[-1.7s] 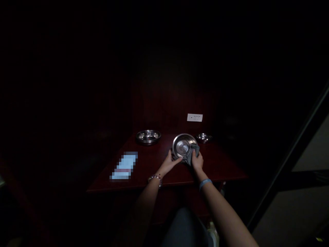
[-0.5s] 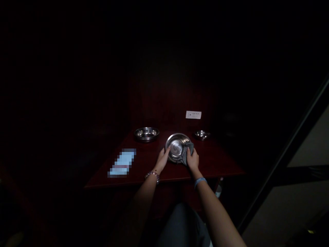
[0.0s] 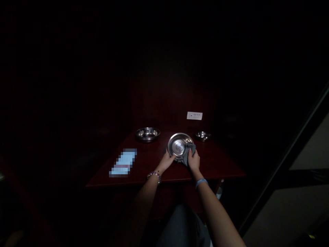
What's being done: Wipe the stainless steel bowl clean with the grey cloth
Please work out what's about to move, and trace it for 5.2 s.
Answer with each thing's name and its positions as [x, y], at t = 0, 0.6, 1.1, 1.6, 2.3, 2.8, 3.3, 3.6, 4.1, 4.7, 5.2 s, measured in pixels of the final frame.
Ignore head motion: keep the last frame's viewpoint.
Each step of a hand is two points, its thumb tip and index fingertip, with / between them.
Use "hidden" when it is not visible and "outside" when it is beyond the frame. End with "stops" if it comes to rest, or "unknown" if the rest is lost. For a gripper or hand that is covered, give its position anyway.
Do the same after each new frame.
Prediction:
left hand: [177, 154]/[174, 145] [173, 149]/[174, 147] [178, 153]/[174, 144] [174, 153]/[173, 145] [174, 150]/[171, 143] [178, 155]/[173, 145] [174, 151]/[172, 142] [171, 150]/[173, 145] [177, 151]/[173, 142] [173, 153]/[173, 146] [173, 150]/[172, 142]

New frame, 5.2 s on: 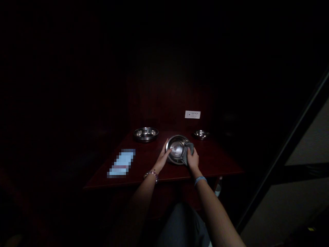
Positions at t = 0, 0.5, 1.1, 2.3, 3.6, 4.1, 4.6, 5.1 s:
left hand: [172, 149]/[171, 141] [176, 154]/[170, 143] [169, 148]/[172, 147] stops

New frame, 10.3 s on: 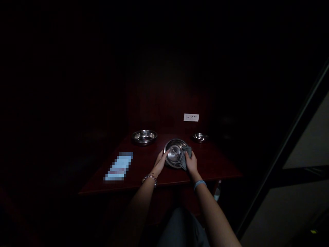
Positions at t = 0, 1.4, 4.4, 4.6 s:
left hand: [169, 151]/[170, 149] [165, 152]/[166, 155] [165, 149]/[167, 154] [164, 148]/[168, 151]

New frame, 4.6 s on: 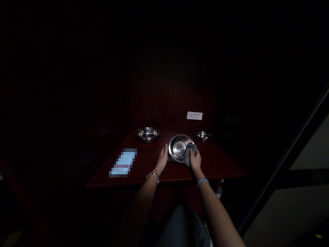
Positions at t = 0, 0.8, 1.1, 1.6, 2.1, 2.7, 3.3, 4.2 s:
left hand: [167, 145]/[171, 149] [178, 153]/[177, 149] [178, 152]/[177, 149] [179, 153]/[178, 148] [179, 151]/[178, 149] [178, 152]/[178, 148] [177, 150]/[177, 148] [176, 150]/[174, 144]

